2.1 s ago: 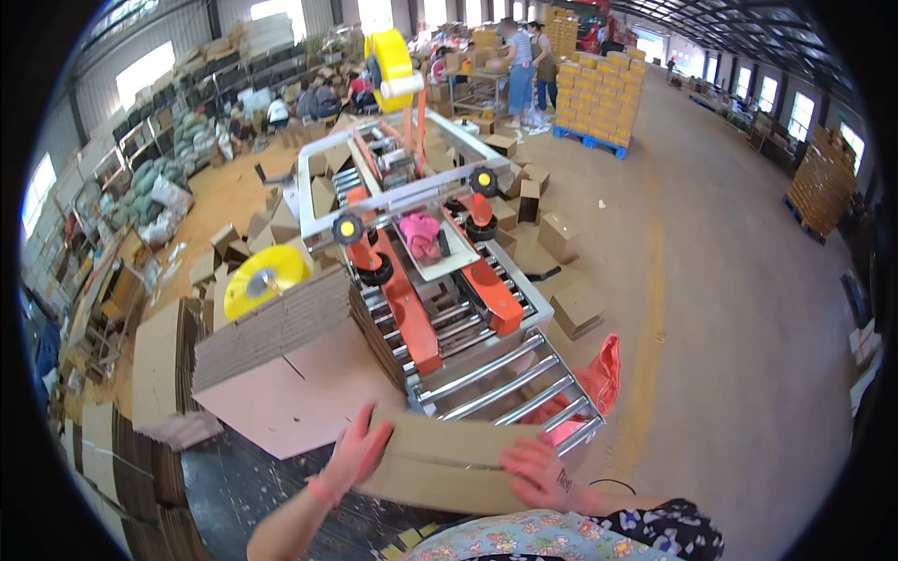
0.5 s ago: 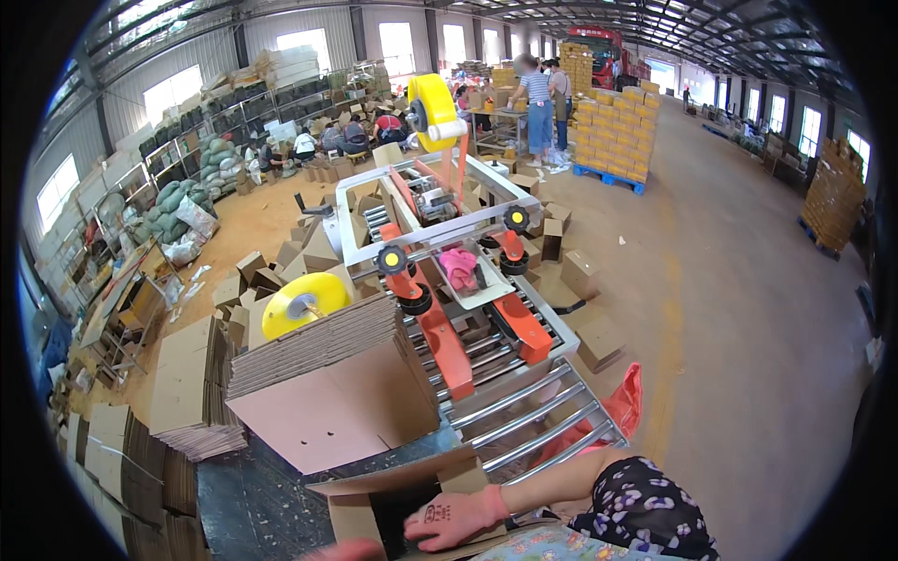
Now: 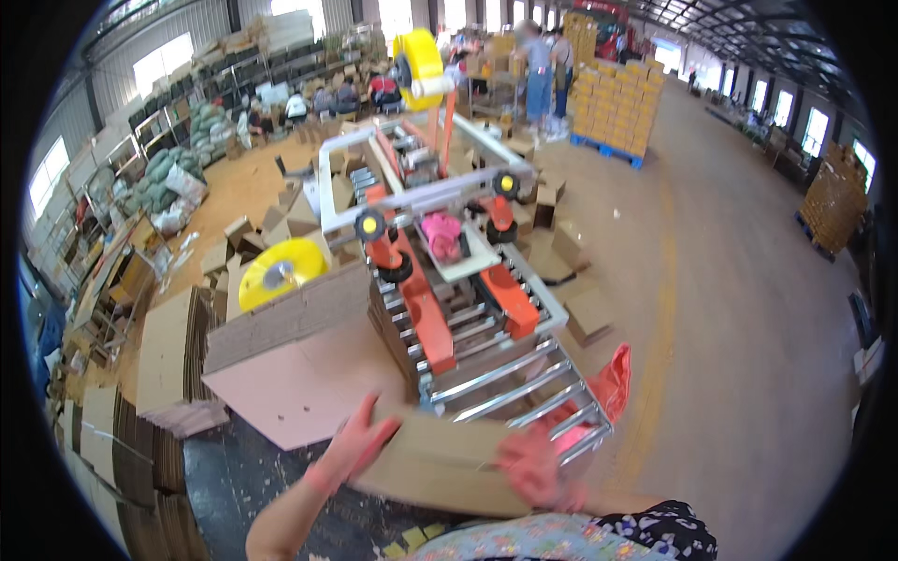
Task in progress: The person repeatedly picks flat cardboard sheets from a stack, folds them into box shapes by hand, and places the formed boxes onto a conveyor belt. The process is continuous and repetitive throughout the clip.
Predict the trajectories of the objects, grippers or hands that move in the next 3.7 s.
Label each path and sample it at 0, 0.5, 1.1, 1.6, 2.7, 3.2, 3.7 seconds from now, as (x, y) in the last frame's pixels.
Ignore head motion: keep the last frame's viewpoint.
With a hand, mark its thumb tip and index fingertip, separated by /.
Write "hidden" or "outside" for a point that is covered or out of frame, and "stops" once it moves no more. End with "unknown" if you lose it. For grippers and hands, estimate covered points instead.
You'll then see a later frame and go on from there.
cardboard box: (442, 463) (480, 313) (442, 279) hidden hidden hidden hidden
cardboard box: (309, 381) (309, 381) (304, 441) (410, 497) (446, 304) (446, 304) hidden
cardboard box: hidden hidden (313, 379) (313, 379) (299, 385) (307, 435) (427, 497)
left hand: (397, 424)/(383, 401) (464, 364)/(460, 348) (246, 411)/(235, 406) (384, 556)/(383, 520) (387, 381)/(384, 374) (250, 408)/(230, 394) (382, 555)/(383, 520)
right hand: (511, 480)/(501, 462) (487, 334)/(491, 315) (366, 483)/(369, 465) (414, 534)/(393, 522) (372, 353)/(369, 322) (365, 476)/(370, 463) (415, 531)/(395, 516)

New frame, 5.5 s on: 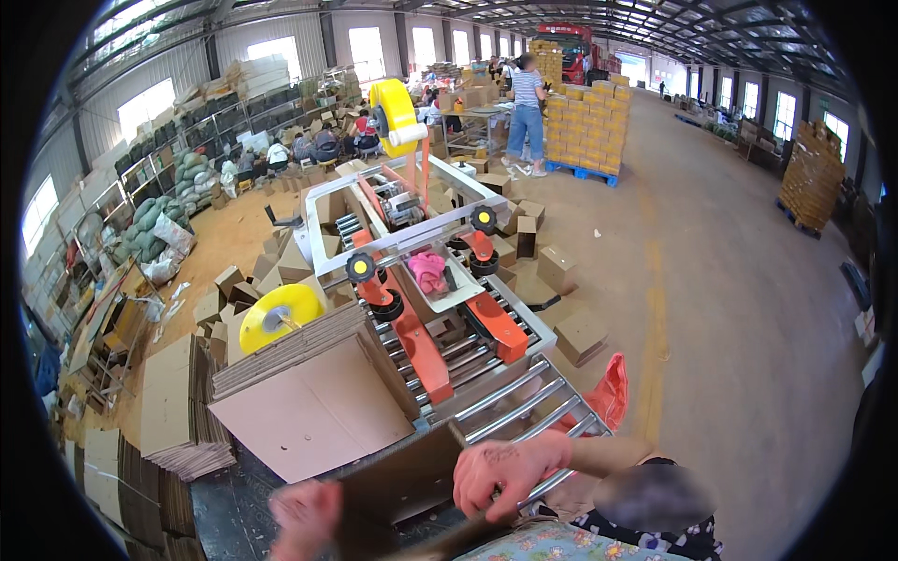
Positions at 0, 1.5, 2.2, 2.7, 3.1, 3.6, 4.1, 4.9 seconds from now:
cardboard box: (407, 498) (474, 328) hidden hidden hidden hidden hidden hidden
cardboard box: (312, 411) (313, 405) (409, 495) (430, 512) (529, 408) (461, 330) hidden hidden
cardboard box: hidden hidden (318, 399) (318, 399) (318, 399) (307, 407) (326, 452) (434, 500)
left hand: (324, 485)/(310, 483) (372, 415)/(364, 406) (367, 512)/(353, 517) (376, 521)/(351, 490) (499, 364)/(495, 352) (391, 399)/(388, 391) (260, 428)/(250, 419) (376, 484)/(351, 456)
right hand: (476, 523)/(482, 510) (325, 374)/(319, 341) (466, 538)/(474, 531) (459, 491)/(449, 462) (586, 440)/(580, 426) (354, 372)/(347, 342) (384, 489)/(378, 480) (493, 506)/(480, 477)

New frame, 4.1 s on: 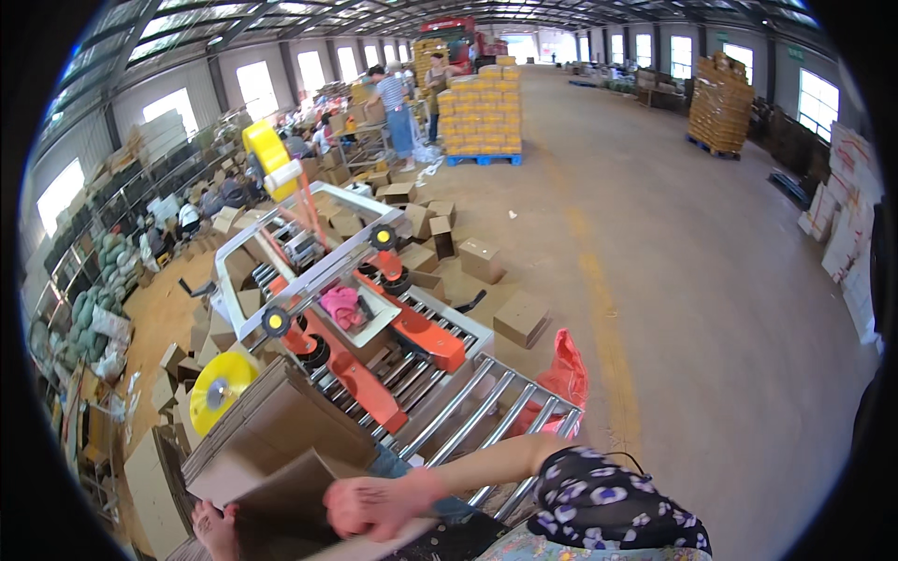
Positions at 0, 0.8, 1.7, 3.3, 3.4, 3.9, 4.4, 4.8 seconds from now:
cardboard box: (309, 512) (421, 534) (386, 351) hidden hidden hidden hidden hidden
cardboard box: (281, 435) (281, 435) (268, 464) (462, 394) (410, 369) (342, 367) hidden hidden
cardboard box: hidden hidden hidden (275, 453) (275, 453) (274, 480) (395, 546) (420, 552)
left hand: (242, 507)/(230, 501) (361, 533)/(327, 513) (292, 469)/(269, 464) (443, 335)/(435, 321) (437, 351)/(428, 333) (270, 459)/(245, 451) (396, 536)/(384, 550) outside/(394, 544)
right hand: (370, 536)/(361, 529) (480, 522)/(457, 499) (273, 453)/(246, 422) (517, 407)/(510, 397) (466, 389)/(465, 376) (286, 459)/(266, 441) outside/(467, 560) (421, 507)/(400, 489)

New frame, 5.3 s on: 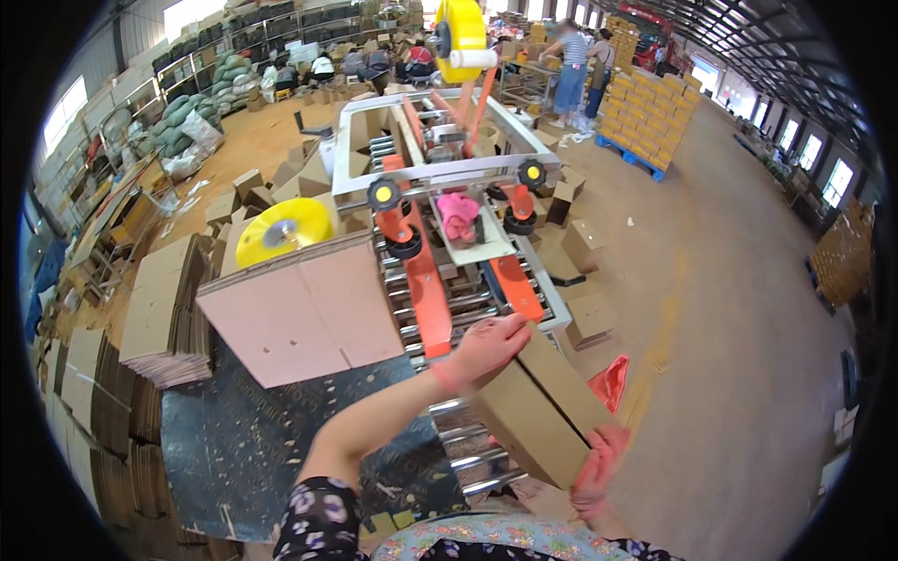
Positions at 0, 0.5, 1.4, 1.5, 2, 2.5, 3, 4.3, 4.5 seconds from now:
cardboard box: (540, 407) (498, 292) hidden hidden hidden hidden hidden hidden hidden
cardboard box: (302, 316) (304, 312) (385, 467) (409, 451) (511, 426) (494, 298) hidden hidden hidden
cardboard box: hidden hidden (330, 308) (330, 308) (330, 308) (287, 307) (289, 346) (531, 327) (485, 286)
left hand: (520, 337)/(518, 322) (374, 348)/(367, 327) (352, 504)/(358, 492) (354, 523)/(366, 497) (490, 370)/(485, 350) (409, 342)/(404, 332) (251, 326)/(236, 307) (542, 312)/(540, 295) (464, 332)/(462, 314)
right hand: (584, 448)/(583, 432) (330, 295)/(325, 264) (383, 508)/(366, 489) (392, 488)/(383, 467) (567, 470)/(566, 454) (416, 304)/(415, 281) (302, 378)/(304, 371) (556, 380)/(560, 369) (495, 325)/(501, 312)

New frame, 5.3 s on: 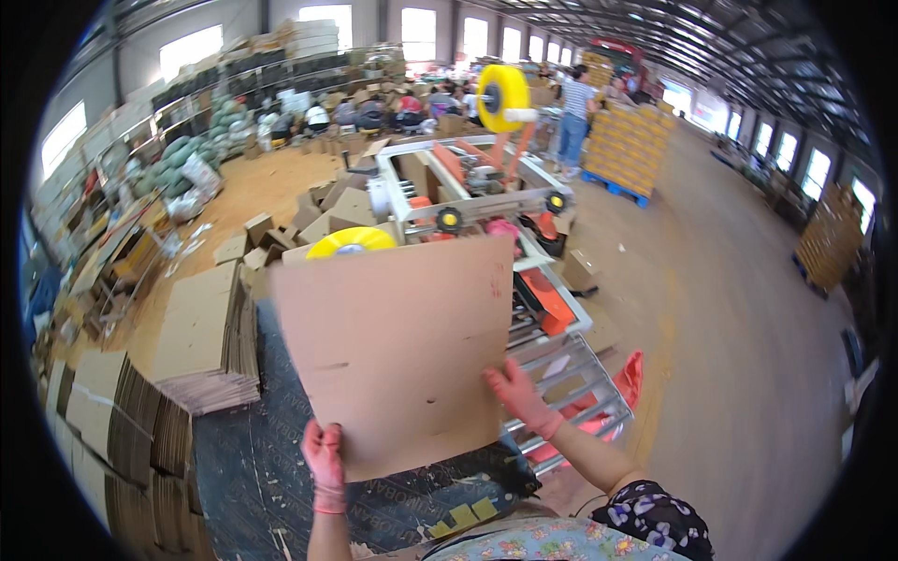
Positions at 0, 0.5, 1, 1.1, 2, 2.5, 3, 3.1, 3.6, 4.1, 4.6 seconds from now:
cardboard box: (400, 351) (491, 420) (493, 380) (496, 374) (512, 439) (592, 382) (536, 298) (520, 290) hidden hidden hidden
stack of flat cardboard sheets: (206, 337) (206, 337) (206, 337) (206, 337) (206, 337) (206, 337) (206, 337) (206, 337) (206, 337) (201, 344) (224, 395)
left hand: (335, 425)/(334, 412) (382, 447)/(377, 417) (368, 403)/(364, 383) (366, 399)/(365, 381) (455, 470)/(451, 431) (562, 341)/(551, 327) (479, 412)/(465, 396) (418, 465)/(401, 457) (213, 449)/(208, 448) (188, 422)/(197, 416) (255, 492)/(255, 481)
right hand: (479, 386)/(484, 380) (426, 454)/(404, 425) (384, 405)/(370, 367) (388, 403)/(378, 372) (493, 421)/(480, 393) (632, 419)/(627, 407) (534, 325)/(540, 308) (475, 363)/(481, 338) (297, 425)/(301, 410) (266, 378)/(270, 367) (309, 392)/(306, 390)

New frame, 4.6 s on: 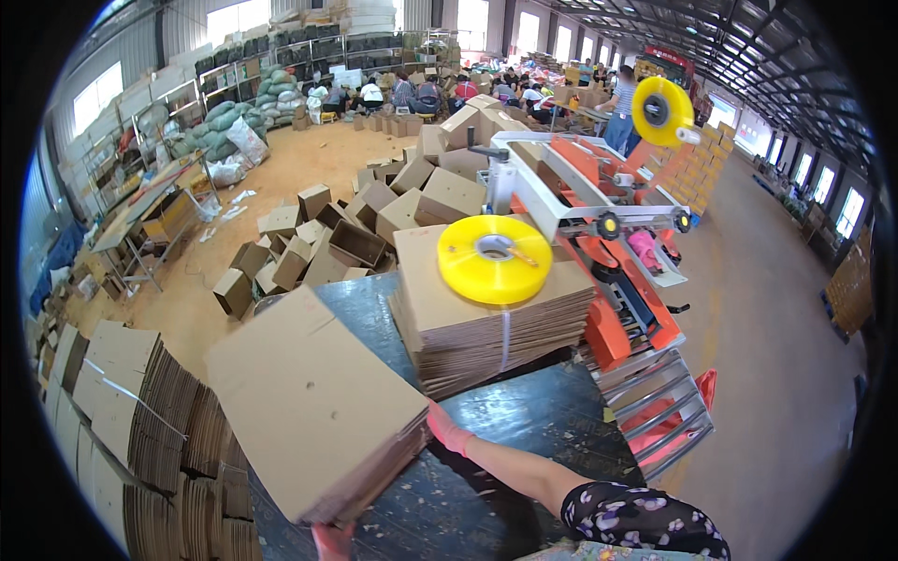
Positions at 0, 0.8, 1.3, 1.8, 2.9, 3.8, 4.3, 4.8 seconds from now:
stack of flat cardboard sheets: (320, 404) (586, 494) (581, 359) (616, 346) (690, 319) stops
cardboard box: hidden hidden hidden (622, 410) (737, 424) (715, 315) (705, 288) hidden
cardboard box: hidden hidden hidden hidden (685, 373) (685, 373) (694, 421) (759, 421)
left hand: (334, 511)/(331, 496) outside (514, 467)/(513, 454) (561, 455)/(552, 435) (658, 477)/(663, 444) (656, 383)/(653, 371) (533, 435)/(507, 426) (677, 494)/(676, 467)
right hand: (417, 397)/(407, 392) (639, 448)/(619, 458) (647, 358)/(628, 354) (595, 381)/(601, 343) (681, 424)/(678, 404) (666, 339)/(674, 321) (677, 473)/(678, 461) (685, 489)/(680, 480)

